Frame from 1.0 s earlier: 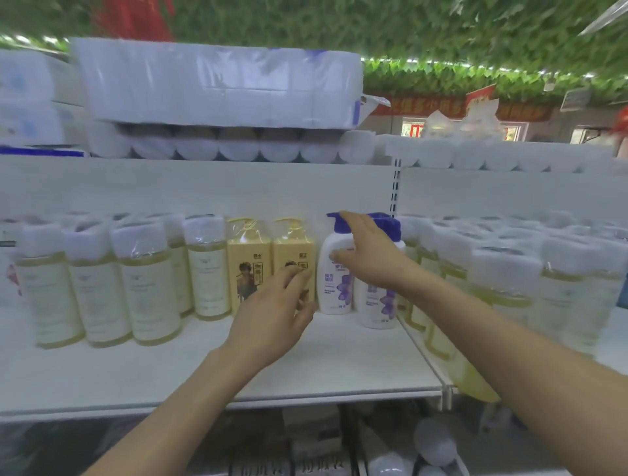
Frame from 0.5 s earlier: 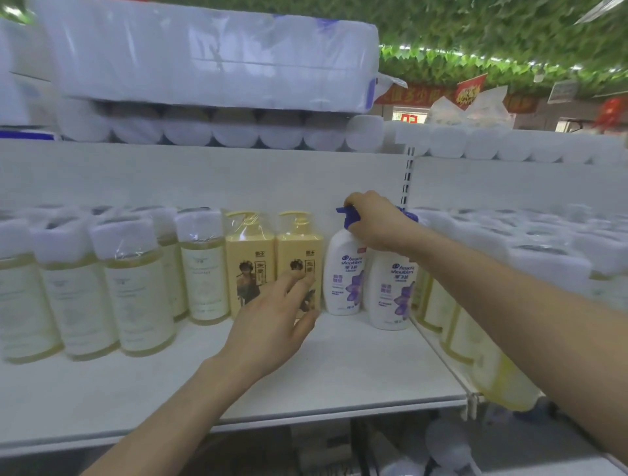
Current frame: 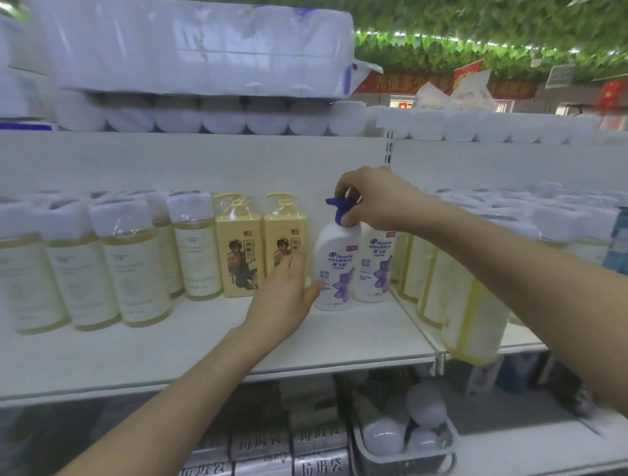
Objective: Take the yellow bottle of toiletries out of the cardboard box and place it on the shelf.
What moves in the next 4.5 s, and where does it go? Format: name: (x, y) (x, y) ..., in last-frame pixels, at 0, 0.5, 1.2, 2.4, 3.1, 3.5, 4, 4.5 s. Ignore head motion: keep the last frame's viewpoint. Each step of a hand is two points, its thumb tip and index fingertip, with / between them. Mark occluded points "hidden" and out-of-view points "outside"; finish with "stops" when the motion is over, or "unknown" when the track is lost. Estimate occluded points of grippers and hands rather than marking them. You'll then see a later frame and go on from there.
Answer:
white shampoo bottle with blue pump: (336, 260) (384, 273) (383, 263) (388, 257) stops
left hand: (321, 277)/(304, 243) (377, 284)/(364, 258) (379, 291)/(369, 256) (241, 247)/(229, 206) (229, 239)/(232, 197) (235, 231)/(237, 193) (226, 246)/(232, 196) (225, 249)/(232, 192)
right hand: (344, 221)/(338, 199) (408, 215)/(405, 186) (388, 300)/(395, 266) (290, 247)/(294, 210) (279, 264)/(300, 227) (286, 270)/(299, 243) (301, 269)/(303, 243) (294, 267)/(295, 242)

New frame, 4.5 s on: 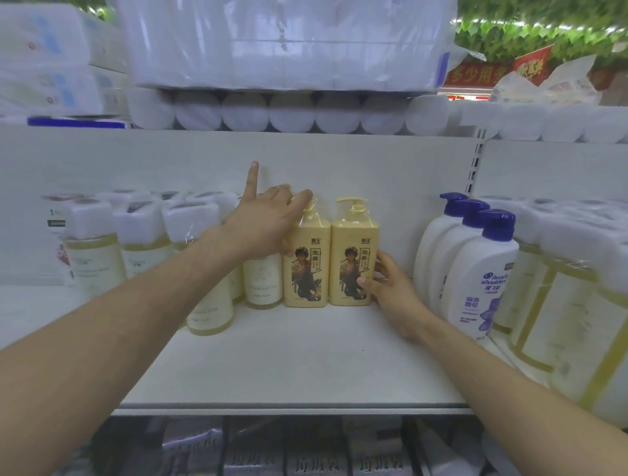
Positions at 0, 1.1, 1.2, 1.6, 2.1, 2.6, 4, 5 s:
clear yellow bottle with white cap: (608, 339) (608, 339) (608, 339) (608, 339) (622, 335) (505, 341) (261, 280) (252, 269)
left hand: (290, 256)/(300, 197) (584, 424)/(524, 311) outside/(569, 330) outside/(616, 334) outside (582, 390)/(517, 309) (241, 266)/(241, 206) (235, 258)/(235, 198)
right hand: (360, 280)/(362, 252) (619, 438)/(598, 355) outside outside outside (553, 375)/(539, 315) (249, 335)/(275, 291) (264, 330)/(282, 297)

